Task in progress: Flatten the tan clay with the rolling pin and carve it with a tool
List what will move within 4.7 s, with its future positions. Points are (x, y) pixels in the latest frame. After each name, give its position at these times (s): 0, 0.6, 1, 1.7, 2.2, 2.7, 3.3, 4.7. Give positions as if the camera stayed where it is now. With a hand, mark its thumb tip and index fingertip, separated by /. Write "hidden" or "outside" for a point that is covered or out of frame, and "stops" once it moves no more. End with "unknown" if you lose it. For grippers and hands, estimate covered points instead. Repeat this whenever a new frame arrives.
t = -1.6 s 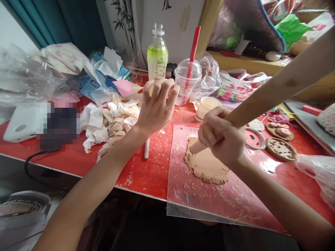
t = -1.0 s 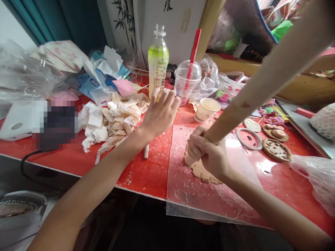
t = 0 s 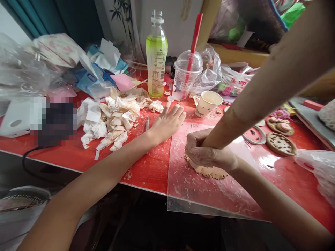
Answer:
wooden rolling pin: (256, 98) (277, 133) (306, 116) (322, 95) outside (323, 67) (323, 68) (320, 69)
left hand: (176, 119)/(182, 116) (178, 119)/(181, 115) (177, 117)/(181, 115) (182, 118)/(178, 122) (186, 123)/(182, 126) (191, 122)/(189, 128) (191, 121)/(184, 123) (185, 115)/(187, 120)
right hand: (192, 151)/(202, 156) (205, 157)/(214, 162) (267, 117)/(274, 135) (242, 113)/(248, 123) (268, 100)/(274, 115) (235, 111)/(242, 123) stops

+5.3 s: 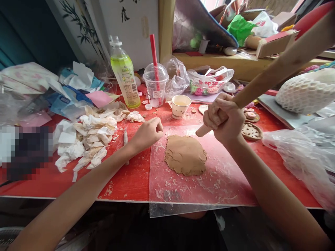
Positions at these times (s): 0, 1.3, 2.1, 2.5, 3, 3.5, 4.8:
wooden rolling pin: (259, 85) (211, 68) (286, 82) (269, 78) (217, 69) (256, 51) (199, 74)
left hand: (158, 132)/(159, 132) (160, 129)/(164, 130) (162, 130)/(165, 131) (163, 130)/(165, 131) (160, 129)/(164, 129) (163, 125)/(165, 126) (219, 93)/(197, 106)
right hand: (208, 105)/(216, 114) (191, 118)/(203, 125) (229, 100)/(235, 115) (198, 116)/(208, 123) (185, 121)/(196, 125) (188, 120)/(198, 123) (199, 115)/(184, 121)

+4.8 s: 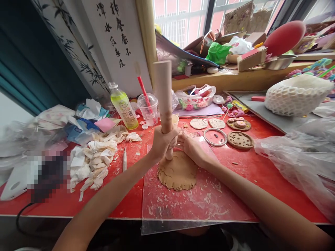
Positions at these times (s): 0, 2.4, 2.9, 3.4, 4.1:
wooden rolling pin: (165, 108) (160, 81) (175, 93) (186, 104) (148, 94)
left hand: (184, 120)/(170, 130) (200, 115)/(183, 128) (208, 133)/(191, 140) (210, 133)/(189, 142) (186, 137)/(170, 145)

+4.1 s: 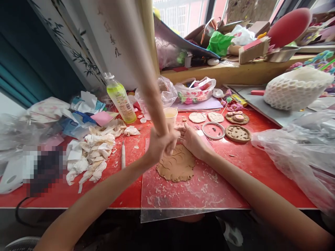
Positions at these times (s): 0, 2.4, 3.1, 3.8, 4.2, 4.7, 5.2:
wooden rolling pin: (147, 84) (155, 82) (191, 118) (177, 153) (171, 156) (172, 149) (172, 145)
left hand: (185, 129)/(169, 137) (194, 135)/(175, 142) (170, 145)/(162, 147) (164, 164)/(172, 150) (165, 166)/(171, 151) (166, 157)/(166, 141) (163, 149)/(163, 136)
right hand: (184, 124)/(176, 130) (183, 126)/(176, 135) (193, 114)/(185, 120) (197, 160)/(189, 144) (196, 162)/(187, 144) (192, 158)/(190, 139) (189, 150)/(189, 134)

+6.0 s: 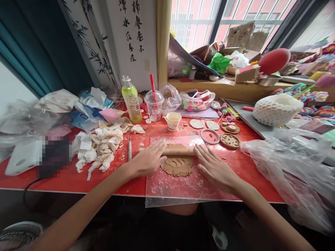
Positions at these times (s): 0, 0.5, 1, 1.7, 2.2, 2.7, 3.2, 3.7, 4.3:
wooden rolling pin: (175, 152) (176, 154) (177, 165) (177, 155) (175, 166) (176, 156) (175, 151) (171, 165) (173, 155)
left hand: (166, 157)/(167, 144) (166, 156)/(169, 142) (177, 165)/(177, 149) (172, 143)/(171, 131) (173, 171)/(171, 153) (169, 149)/(168, 135) (168, 140)/(165, 128) (166, 172)/(165, 155) (164, 152)/(162, 140)
right hand: (195, 165)/(192, 147) (203, 161)/(196, 146) (193, 169)/(193, 148) (186, 148)/(190, 132) (194, 179)/(195, 154) (187, 152)/(190, 135) (185, 143)/(188, 128) (194, 182)/(195, 156) (188, 154)/(190, 137)

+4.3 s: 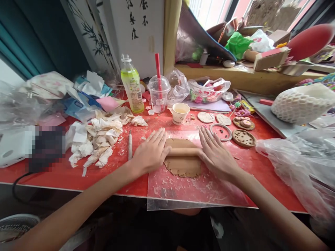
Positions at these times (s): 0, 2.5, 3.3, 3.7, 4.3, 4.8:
wooden rolling pin: (179, 152) (200, 70) (208, 104) (198, 113) (178, 77) (220, 93)
left hand: (169, 148)/(167, 134) (188, 61)/(185, 79) (168, 136)/(174, 132) (163, 138)/(163, 135) (167, 140)/(163, 140) (158, 133)/(156, 136)
right hand: (197, 152)/(198, 132) (192, 117)/(202, 122) (245, 79)/(255, 42) (255, 68)/(225, 92) (151, 93)/(162, 106) (208, 87)/(213, 105)

